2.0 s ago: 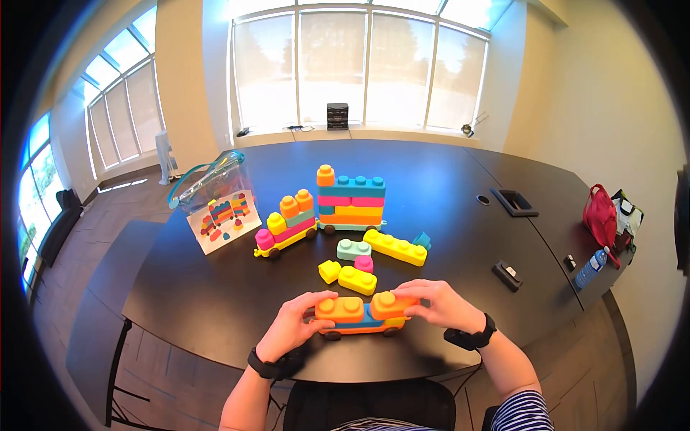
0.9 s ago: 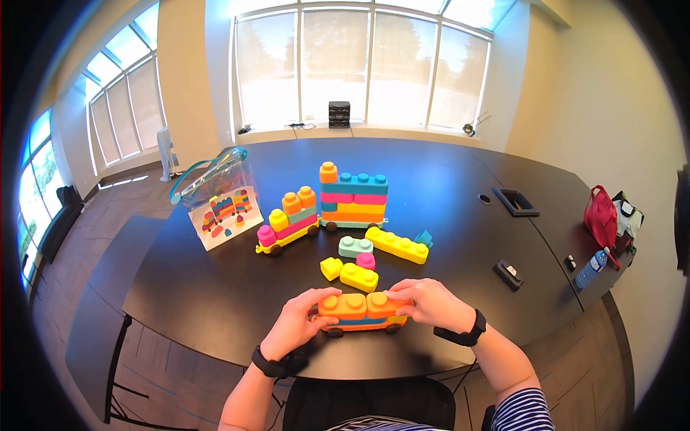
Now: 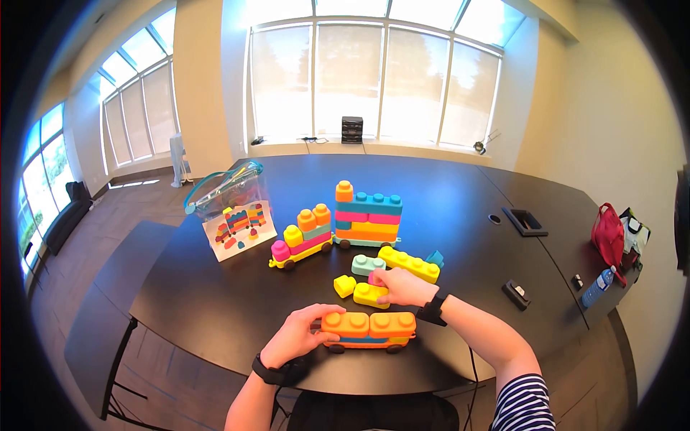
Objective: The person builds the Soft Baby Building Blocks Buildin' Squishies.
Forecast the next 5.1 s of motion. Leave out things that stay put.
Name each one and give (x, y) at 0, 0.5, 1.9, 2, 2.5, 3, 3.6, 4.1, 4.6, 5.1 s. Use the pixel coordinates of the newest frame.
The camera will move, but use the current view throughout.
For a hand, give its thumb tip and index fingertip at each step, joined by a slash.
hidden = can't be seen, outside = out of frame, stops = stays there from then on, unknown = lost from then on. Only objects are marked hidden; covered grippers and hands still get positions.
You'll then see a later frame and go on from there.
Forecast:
orange two-stud block: (346, 324) (349, 328) (333, 333) (332, 334) (337, 335) (341, 334) (343, 334) (343, 334) stops
orange two-stud block: (392, 324) (395, 329) (379, 325) (380, 324) (382, 325) (384, 333) (379, 335) (397, 325) (401, 325) (392, 334)
yellow two-stud block: (371, 295) (350, 309) (331, 317) (331, 318) (334, 317) (337, 318) (337, 318) (339, 317) stops
yellow single-stud block: (344, 286) (344, 286) (345, 285) (348, 283) (384, 272) (375, 316) (375, 319) (377, 318) stops
blue single-stud block: (434, 259) (434, 259) (434, 259) (434, 259) (434, 259) (434, 259) (434, 259) (434, 259) (439, 252) (410, 308)
left hand: (339, 337)/(343, 310) (341, 337)/(329, 281) (324, 337)/(318, 311) (324, 337)/(318, 311) (328, 337)/(322, 313) (330, 337)/(324, 311) (330, 335)/(326, 312) (333, 337)/(327, 312) stops
right hand: (376, 300)/(376, 282) (364, 319)/(352, 301) (351, 299)/(332, 283) (355, 294)/(340, 280) (387, 283)/(382, 262) (380, 325)/(371, 301) (377, 333)/(369, 306) (433, 240)/(433, 228) (433, 256)/(439, 247) (405, 321)/(404, 295)

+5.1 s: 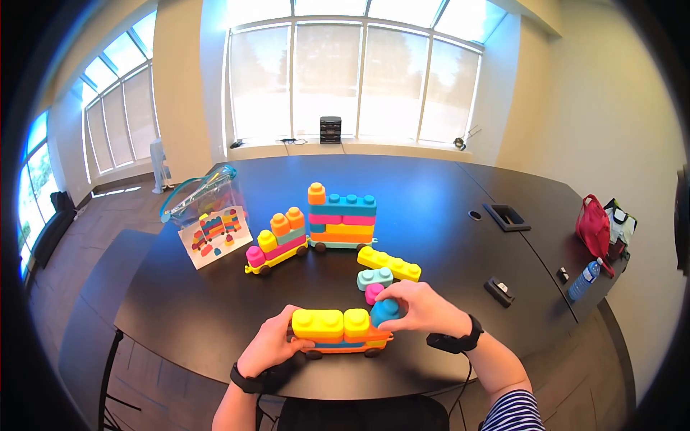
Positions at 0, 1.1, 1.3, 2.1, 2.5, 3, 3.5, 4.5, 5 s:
orange wheeled wagon base with blocks: (344, 349) (339, 349) (340, 349) (341, 349) (340, 349) (337, 350) (331, 348) (338, 331) (359, 311)
orange two-stud block: (325, 340) (322, 339) (322, 340) (322, 340) (321, 342) (321, 341) (312, 340) (319, 323) (341, 303)
orange two-stud block: (369, 338) (362, 339) (362, 339) (365, 339) (362, 340) (358, 341) (351, 341) (358, 322) (378, 299)
yellow two-stud block: (318, 323) (315, 323) (315, 324) (317, 324) (317, 328) (317, 332) (309, 331) (315, 314) (339, 294)
yellow single-stud block: (357, 322) (354, 322) (354, 323) (356, 322) (354, 329) (351, 334) (341, 333) (348, 315) (368, 291)
blue single-stud block: (385, 312) (379, 320) (379, 321) (381, 321) (377, 330) (371, 332) (366, 333) (371, 314) (390, 289)
long yellow four-stud block: (389, 264) (389, 264) (389, 264) (388, 249) (337, 308) (334, 316) (330, 314) (335, 296) (356, 275)
mint two-stud block: (375, 278) (375, 278) (375, 278) (375, 278) (375, 278) (375, 278) (375, 278) (412, 284) (422, 270)
left hand: (313, 344)/(306, 318) (310, 341)/(303, 318) (310, 342)/(303, 318) (312, 344)/(304, 318) (313, 338)/(290, 281) (308, 337)/(303, 289) (296, 336)/(293, 294) (304, 318)/(298, 278) (326, 297)/(321, 260)
right hand: (381, 326)/(378, 299) (370, 338)/(370, 311) (373, 340)/(368, 310) (400, 265)/(398, 245) (368, 319)/(348, 292) (359, 326)/(338, 300) (354, 305)/(331, 291) (404, 290)/(400, 277) (422, 281)/(419, 257)

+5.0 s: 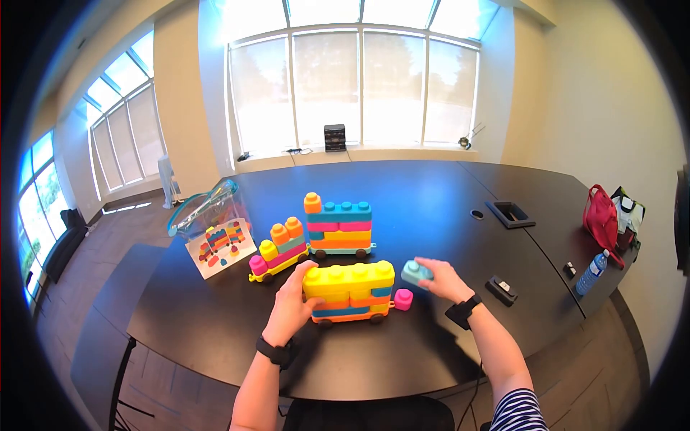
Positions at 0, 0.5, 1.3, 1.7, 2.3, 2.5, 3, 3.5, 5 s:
orange wheeled wagon base with blocks: (351, 314) (350, 313) (349, 314) (349, 314) (350, 315) (349, 315) (348, 314) (359, 312) (411, 256)
orange two-stud block: (334, 306) (333, 306) (333, 306) (333, 305) (333, 306) (333, 306) (332, 305) (342, 305) (398, 242)
orange two-stud block: (370, 302) (368, 302) (368, 301) (368, 301) (368, 302) (368, 302) (367, 301) (374, 301) (424, 250)
yellow two-stud block: (332, 297) (332, 297) (331, 298) (331, 297) (331, 297) (332, 297) (331, 297) (340, 296) (398, 234)
yellow single-stud block: (360, 294) (359, 294) (358, 295) (358, 295) (358, 294) (359, 294) (358, 294) (370, 293) (422, 240)
blue single-stud block: (381, 292) (379, 292) (377, 292) (379, 292) (378, 292) (380, 291) (378, 291) (390, 290) (437, 243)
long yellow four-stud block: (348, 279) (345, 284) (344, 286) (347, 285) (347, 284) (348, 284) (346, 285) (358, 284) (415, 228)
mint two-stud block: (417, 273) (347, 265) (345, 268) (346, 267) (345, 268) (347, 267) (346, 267) (359, 266) (418, 214)
pink single-stud block: (403, 300) (403, 300) (403, 300) (403, 300) (407, 259) (387, 254) (379, 263) (395, 262) (445, 220)
left hand: (321, 301)/(314, 265) (320, 302)/(313, 266) (319, 303)/(313, 266) (320, 302)/(312, 265) (320, 303)/(312, 265) (321, 302)/(313, 265) (320, 303)/(312, 265) (327, 305)/(327, 261) (356, 228)/(354, 206)
right hand: (419, 283)/(414, 259) (355, 272)/(342, 252) (352, 274)/(338, 253) (402, 274)/(404, 261) (401, 267)/(403, 245) (384, 266)/(380, 238) (375, 276)/(370, 251) (382, 300)/(380, 271) (428, 249)/(437, 233)

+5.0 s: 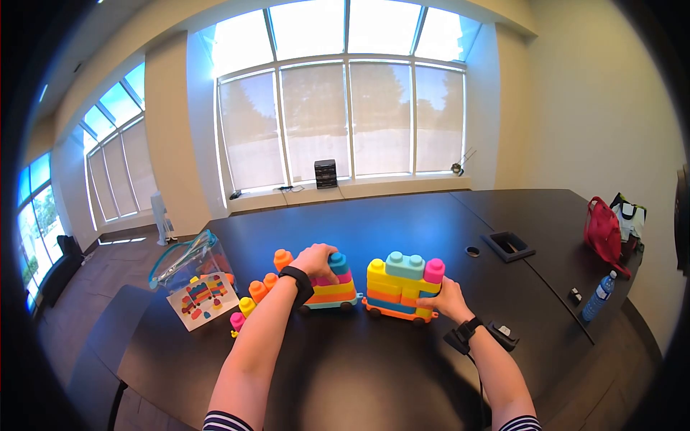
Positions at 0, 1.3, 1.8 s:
left hand: (337, 284)/(335, 260) (232, 379)/(222, 379) (233, 382)/(224, 380)
right hand: (417, 302)/(427, 282) (447, 342)/(456, 353) (446, 346)/(457, 354)

